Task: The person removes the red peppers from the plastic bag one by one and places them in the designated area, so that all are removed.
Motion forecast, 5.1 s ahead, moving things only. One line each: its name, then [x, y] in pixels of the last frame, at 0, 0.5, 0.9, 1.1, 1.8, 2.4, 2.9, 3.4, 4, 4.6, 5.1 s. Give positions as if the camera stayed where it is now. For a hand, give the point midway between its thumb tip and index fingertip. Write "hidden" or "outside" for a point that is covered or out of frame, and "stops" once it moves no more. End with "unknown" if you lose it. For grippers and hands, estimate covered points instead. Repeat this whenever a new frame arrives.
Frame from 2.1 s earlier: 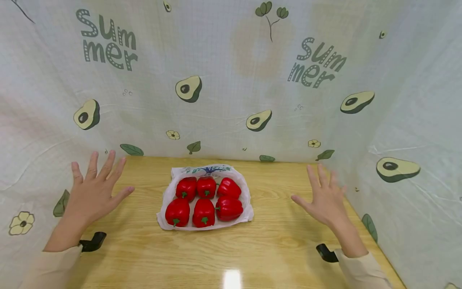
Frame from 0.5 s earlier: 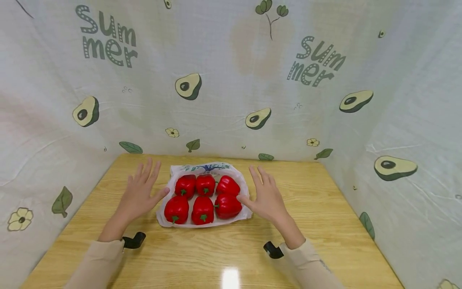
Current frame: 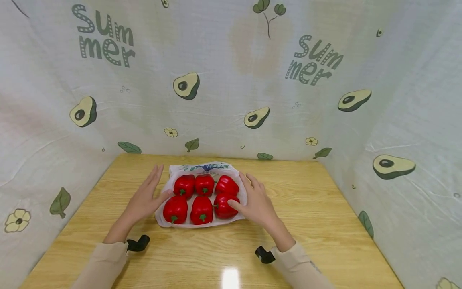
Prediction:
left hand: [165, 179] [167, 180] [168, 183] [168, 186] [169, 193] stops
right hand: [235, 189] [231, 192] [227, 193] [225, 196] [222, 201] [221, 204] [222, 205] [224, 206] [223, 208] [224, 208] [227, 208]

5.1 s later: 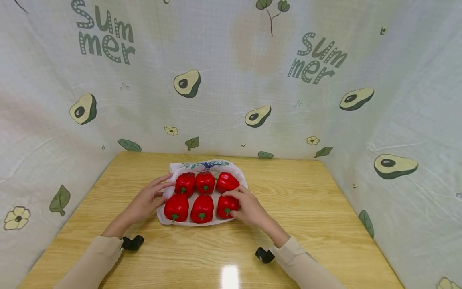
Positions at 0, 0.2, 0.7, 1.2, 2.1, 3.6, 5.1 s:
red bell pepper: [228, 207] [230, 207] [243, 195] [264, 176] stops
right hand: [227, 207] [229, 207] [244, 194] [266, 176] [265, 175] [256, 173] [205, 208]

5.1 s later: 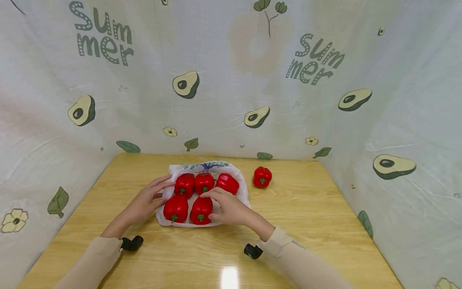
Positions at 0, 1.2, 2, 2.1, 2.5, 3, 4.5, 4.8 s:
red bell pepper: [201, 211] [201, 212] [201, 211] [202, 212] [203, 211] [216, 202] [287, 174] [288, 177]
right hand: [204, 209] [199, 214] [199, 213] [199, 213] [202, 214] [216, 202] [290, 173] [291, 175]

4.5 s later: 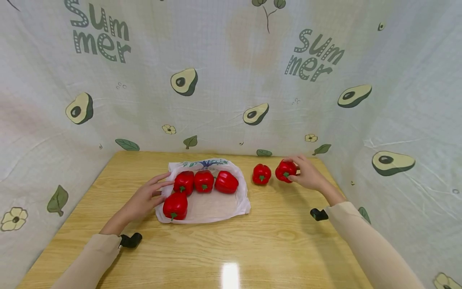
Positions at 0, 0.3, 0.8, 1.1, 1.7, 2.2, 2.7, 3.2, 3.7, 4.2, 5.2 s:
right hand: [290, 170] [290, 173] [291, 176] [291, 177] [290, 177] [289, 175] [257, 178] [223, 189] [196, 197] [181, 205] [174, 210]

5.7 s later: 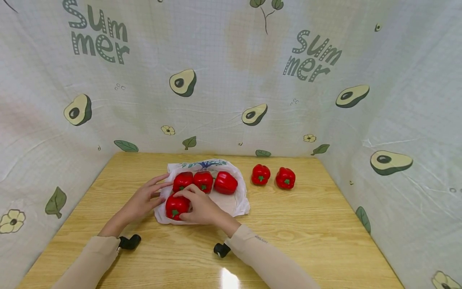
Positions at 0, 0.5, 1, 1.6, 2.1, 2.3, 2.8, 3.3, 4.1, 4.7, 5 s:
red bell pepper: [178, 207] [188, 203] [213, 198] [254, 189] [291, 185] [302, 183] [309, 179] [308, 180] stops
right hand: [175, 210] [187, 206] [213, 199] [256, 191] [294, 187] [303, 184] [313, 180] [312, 180] [313, 182] [313, 182] [310, 176]

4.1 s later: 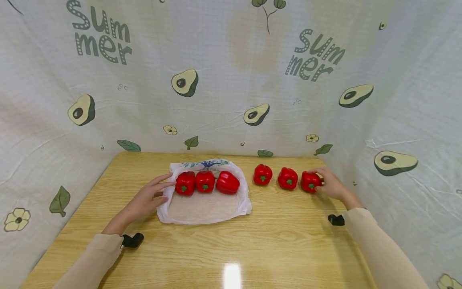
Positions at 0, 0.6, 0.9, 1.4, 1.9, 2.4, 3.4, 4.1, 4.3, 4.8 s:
right hand: [316, 182] [316, 182] [313, 177] [292, 168] [253, 173] [228, 180] [221, 181] [226, 184] stops

